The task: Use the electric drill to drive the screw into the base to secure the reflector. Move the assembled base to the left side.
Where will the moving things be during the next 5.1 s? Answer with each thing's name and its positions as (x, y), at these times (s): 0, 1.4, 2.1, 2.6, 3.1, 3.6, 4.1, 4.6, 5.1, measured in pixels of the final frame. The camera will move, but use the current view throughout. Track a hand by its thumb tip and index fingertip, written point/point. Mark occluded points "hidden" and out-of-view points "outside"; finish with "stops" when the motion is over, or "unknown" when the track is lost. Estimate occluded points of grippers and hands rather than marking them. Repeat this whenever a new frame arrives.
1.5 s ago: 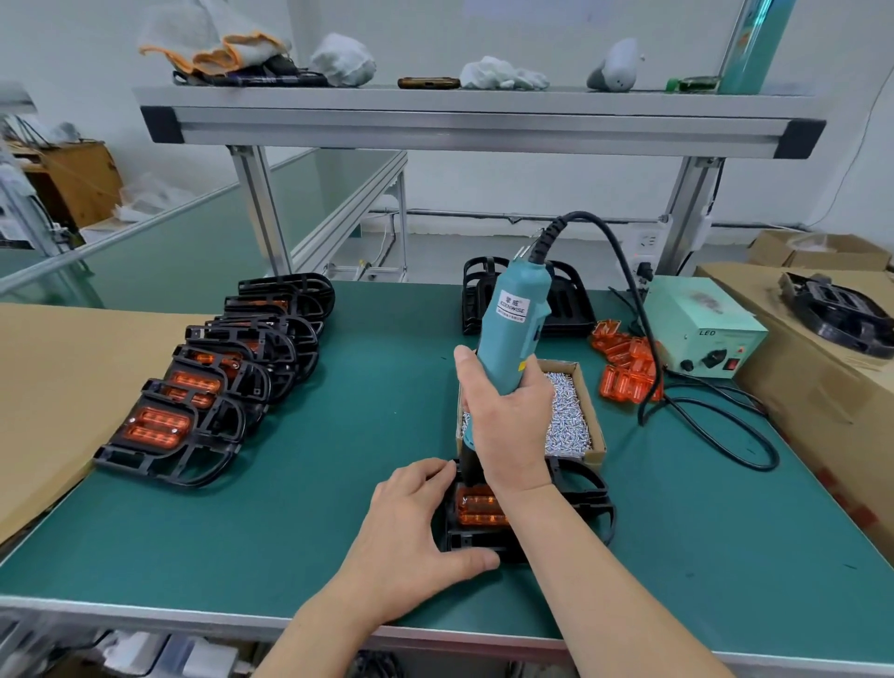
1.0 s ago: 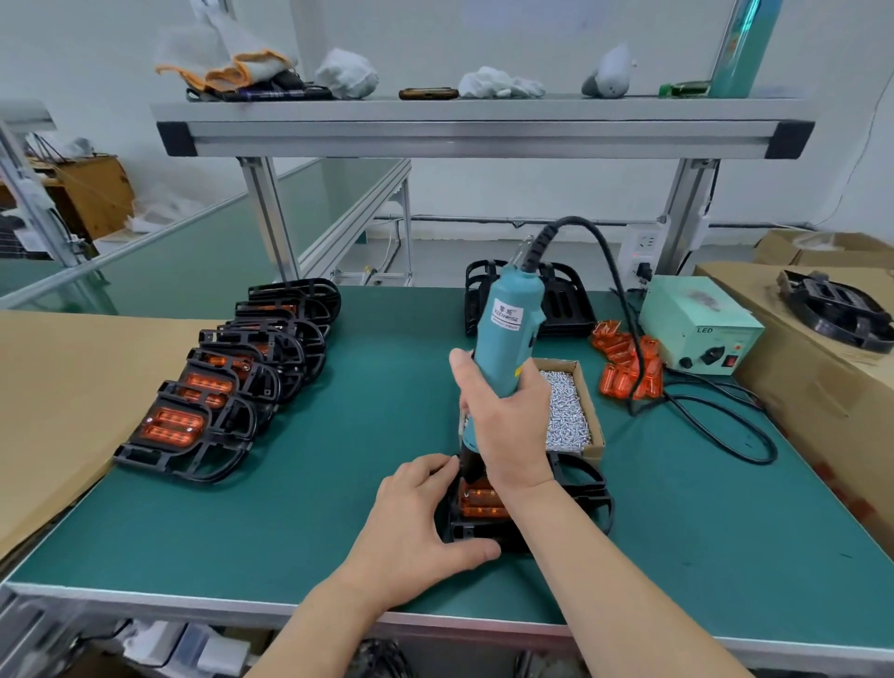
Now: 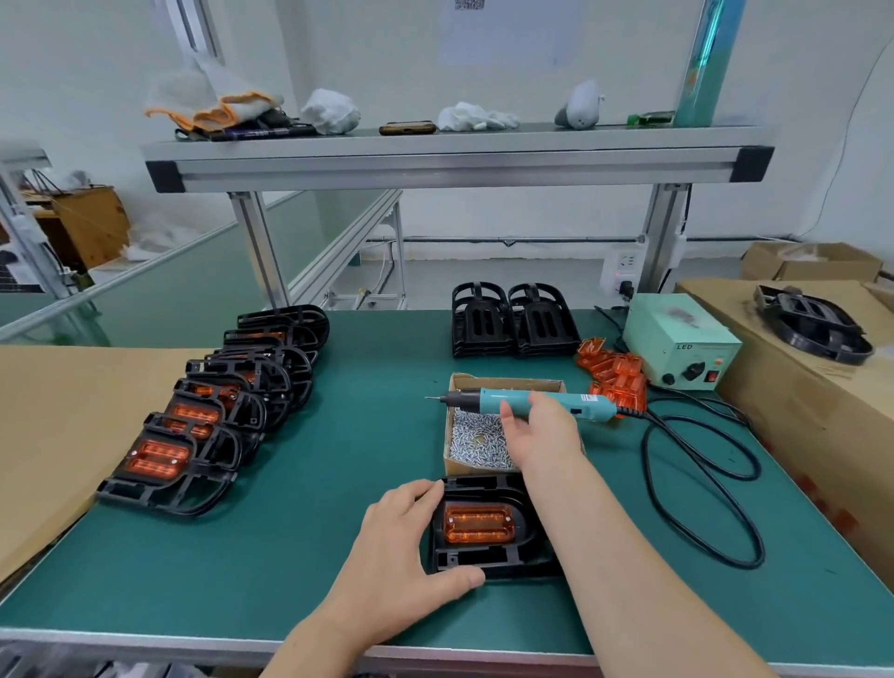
black base with orange reflector: (503, 527) (423, 429) (347, 445) (172, 463) (169, 498) (160, 479) (146, 503) (141, 507) (134, 518)
left hand: (480, 572)/(446, 467) (383, 469)/(384, 488) (326, 465)/(334, 491) (137, 489)/(160, 516) (131, 504)/(119, 574) (202, 484)/(140, 493) (206, 484)/(127, 496) (218, 480)/(132, 488) (413, 433)/(407, 414)
right hand: (520, 393)/(524, 397) (485, 420)/(467, 420) (428, 430)/(397, 433) (429, 444)/(410, 445) (427, 447)/(408, 447) (424, 446)/(407, 448) (422, 448)/(407, 448) (421, 447)/(406, 447) (440, 443)/(429, 437)

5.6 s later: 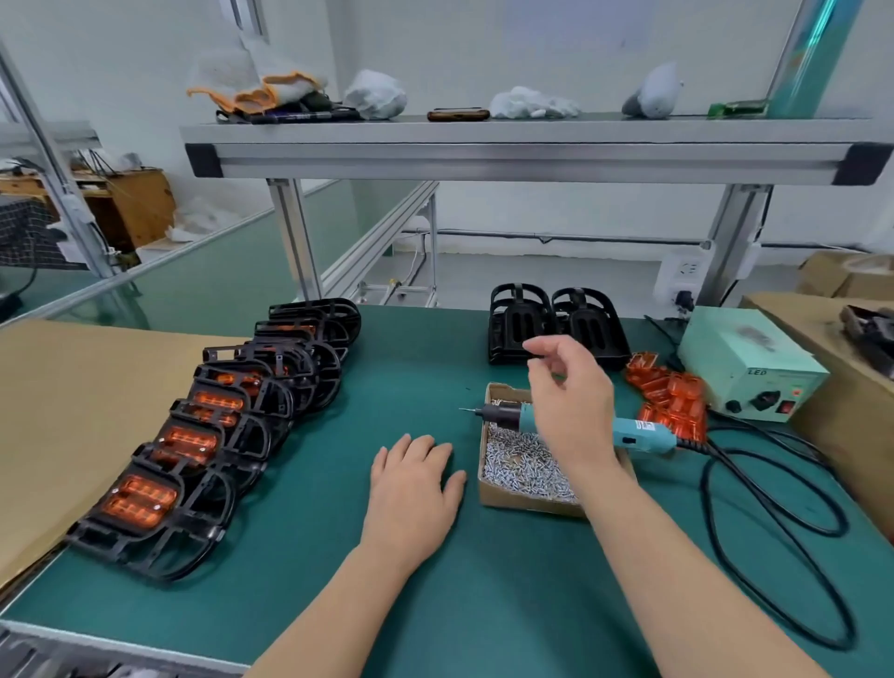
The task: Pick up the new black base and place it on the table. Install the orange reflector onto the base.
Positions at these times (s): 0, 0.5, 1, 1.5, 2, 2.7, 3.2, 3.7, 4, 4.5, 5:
black plastic base: (520, 316) (520, 316) (515, 317) (518, 335) (578, 331) (529, 351) (551, 481) (559, 557) (565, 576) stops
left hand: (459, 464)/(449, 439) (459, 463)/(451, 440) (458, 463)/(450, 442) (458, 463)/(450, 446) (459, 462)/(450, 438) (499, 390)/(499, 364) (470, 441)/(493, 447) (471, 501)/(439, 544) (477, 517)/(451, 556) stops
right hand: (539, 362)/(524, 346) (553, 351)/(552, 335) (555, 343)/(552, 330) (551, 355)/(550, 347) (595, 365)/(602, 364) (534, 387)/(522, 380) (623, 438)/(620, 410) (622, 506)/(619, 522) (631, 522)/(631, 539) (637, 494)/(640, 524) (664, 373)/(656, 366)

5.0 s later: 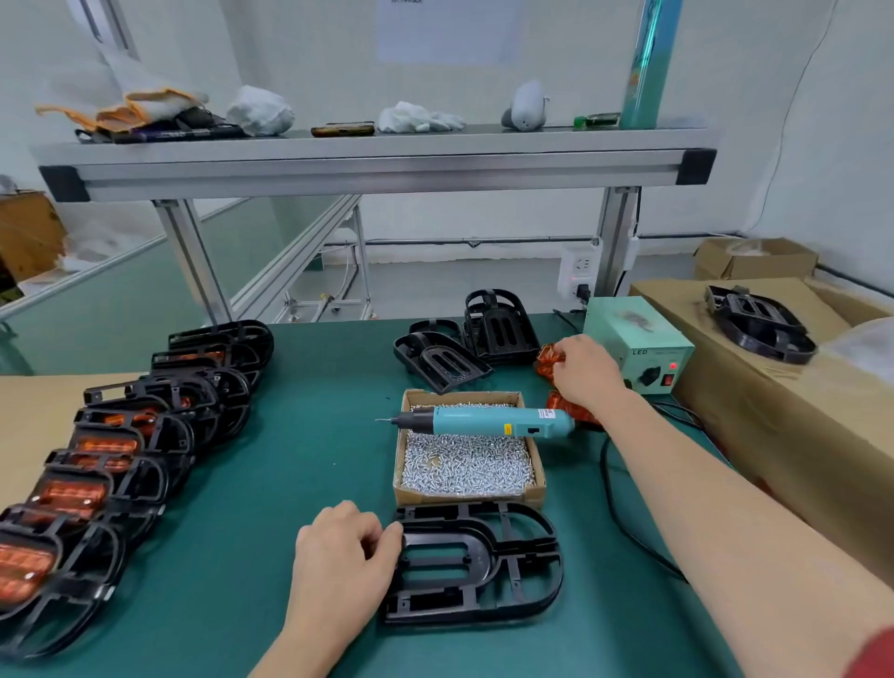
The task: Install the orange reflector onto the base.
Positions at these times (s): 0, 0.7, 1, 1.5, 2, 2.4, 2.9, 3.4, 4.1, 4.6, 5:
black plastic base: (471, 562) (470, 547) (470, 564) (468, 580) (452, 602) (407, 638) stops
orange reflector: (549, 359) (543, 367) (542, 378) (542, 376) (461, 441) (427, 473) (419, 484) (421, 498) (430, 510) (420, 506) (399, 508)
left hand: (395, 525)/(368, 566) (399, 523)/(366, 559) (398, 522)/(368, 562) (399, 524)/(370, 560) (416, 523)/(402, 512) (417, 527)/(406, 481) (413, 531)/(402, 468) (414, 542)/(405, 475) (433, 547)/(403, 504) (408, 535)/(400, 481) (423, 537)/(388, 463)
right hand: (564, 362)/(558, 355) (558, 369)/(549, 363) (553, 375)/(542, 371) (549, 385)/(539, 373) (474, 471)/(460, 450) (440, 513)/(427, 493) (436, 525)/(424, 505) (447, 528)/(427, 512) (470, 530)/(440, 518) (427, 529)/(426, 526) (440, 529)/(395, 512)

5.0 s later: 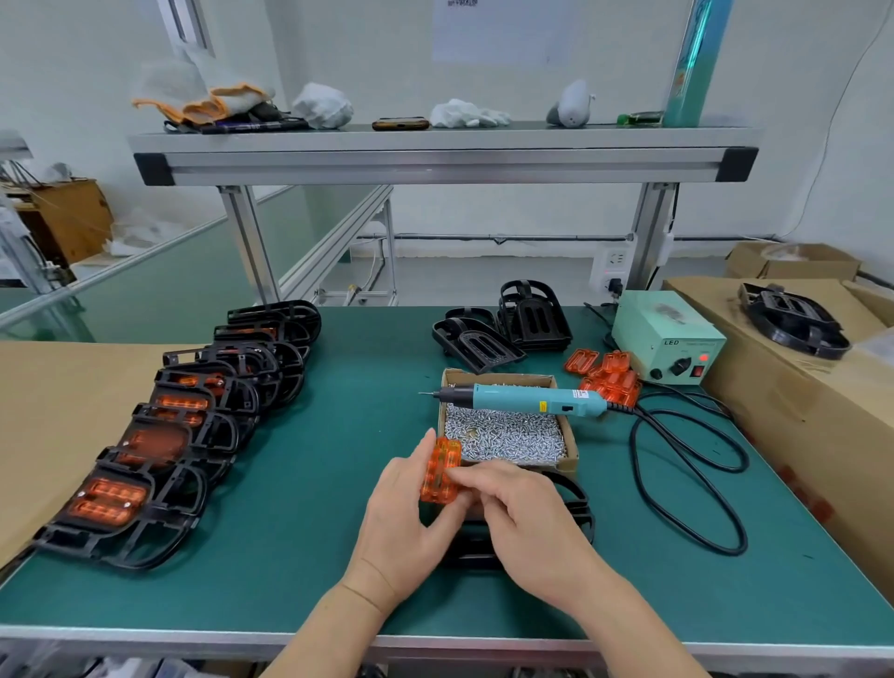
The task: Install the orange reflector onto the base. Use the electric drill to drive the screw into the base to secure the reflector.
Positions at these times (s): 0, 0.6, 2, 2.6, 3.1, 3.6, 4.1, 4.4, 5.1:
teal electric screwdriver: (522, 400) (522, 400) (522, 400) (522, 400) (531, 381) (586, 384) (594, 388) (588, 393) (608, 389)
black plastic base: (485, 531) (485, 531) (500, 521) (506, 521) (510, 521) stops
orange reflector: (443, 471) (475, 462) (483, 518) (491, 520) (493, 517) (485, 517) stops
left hand: (468, 493)/(436, 429) (436, 491)/(431, 428) (459, 509)/(464, 503) (478, 507)/(473, 520) (490, 515)/(478, 521) (455, 425)/(456, 427) (479, 432)/(482, 441) (484, 437)/(487, 443) (478, 407)/(485, 413)
right hand: (484, 488)/(443, 470) (501, 461)/(498, 451) (499, 501)/(502, 504) (516, 395)/(507, 416) (528, 353)/(505, 376) (572, 356)/(573, 363) (584, 343)/(579, 354) (576, 349)/(573, 362) (588, 349)/(598, 360)

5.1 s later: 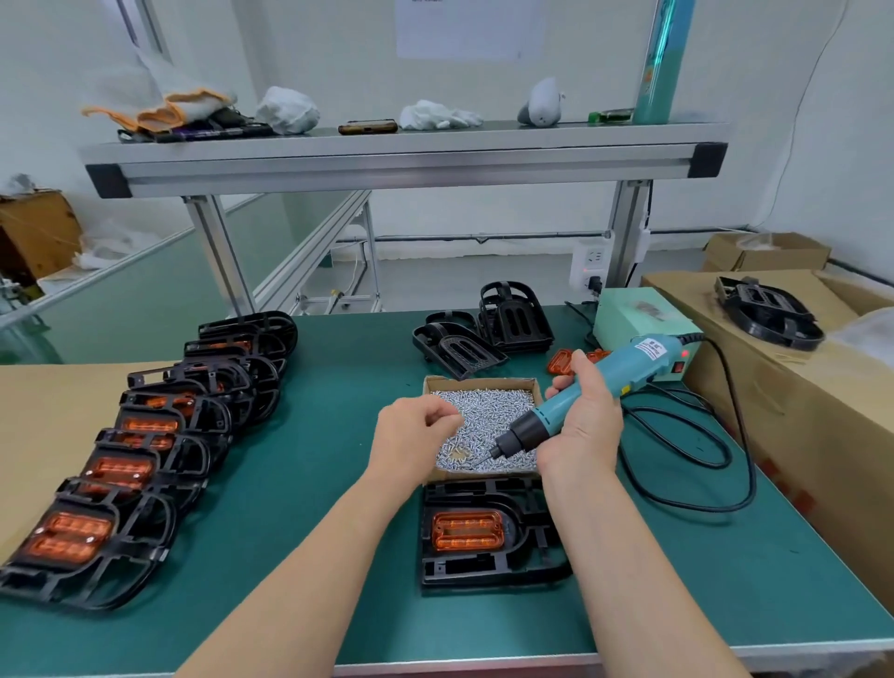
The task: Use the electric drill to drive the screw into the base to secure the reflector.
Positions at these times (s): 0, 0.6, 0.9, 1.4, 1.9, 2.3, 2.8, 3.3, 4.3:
teal electric screwdriver: (588, 393) (602, 378) (608, 382) (610, 387) (608, 388) (612, 387) (576, 391) (562, 393) (549, 391)
small silver screw: (460, 417) (478, 451) (479, 454) (482, 458) (480, 467) (490, 493) hidden hidden hidden
left hand: (459, 415)/(465, 421) (476, 457)/(479, 451) (478, 466)/(476, 459) (481, 468)/(482, 461) (475, 475)/(478, 474) (474, 510)/(476, 493) (480, 536)/(489, 535) (481, 536)/(488, 541) (481, 535)/(491, 545)
right hand: (567, 352)/(578, 362) (579, 336)/(592, 347) (585, 338)/(597, 348) (586, 343)/(599, 354) (578, 349)/(592, 358) (576, 354)/(588, 365) (529, 371)/(541, 378) (518, 376)/(528, 383) (504, 388)/(513, 404)

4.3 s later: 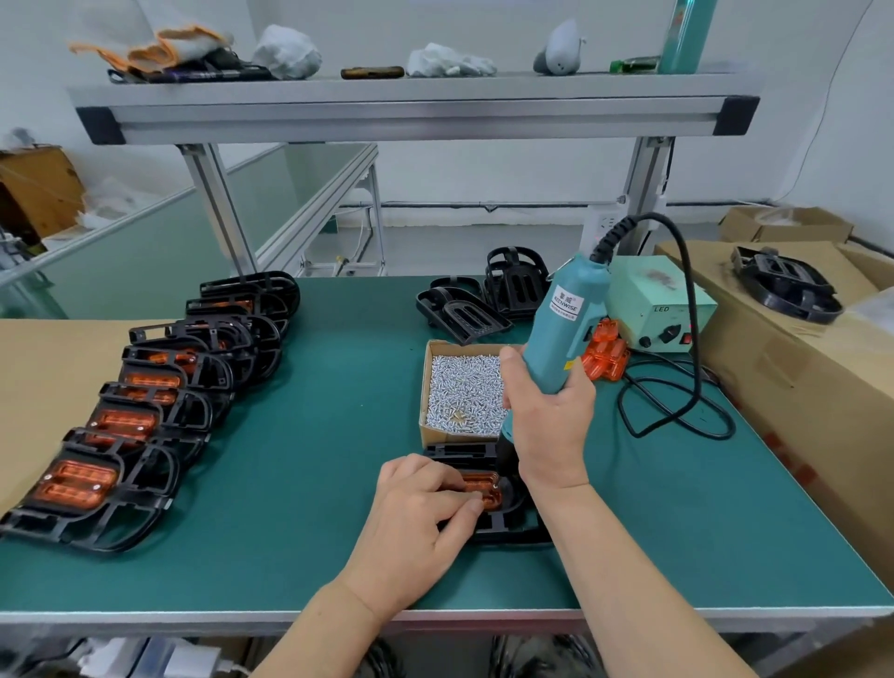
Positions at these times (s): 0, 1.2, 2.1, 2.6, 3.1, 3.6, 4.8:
teal electric screwdriver: (553, 352) (593, 357) (589, 363) (590, 366) (591, 363) (587, 368) (578, 377)
small silver screw: hidden hidden (457, 452) (461, 471) (456, 460) (454, 459) hidden
left hand: (479, 493)/(488, 504) (448, 393)/(456, 406) (442, 453)/(444, 446) (456, 479)/(461, 470) (457, 473)/(455, 455) (454, 470)/(453, 451) (437, 451)/(455, 435)
right hand: (507, 349)/(515, 366) (550, 329)/(560, 337) (543, 333)/(554, 346) (553, 328)/(564, 347) (560, 324)/(568, 342) (556, 328)/(564, 343) (556, 339)/(563, 353)

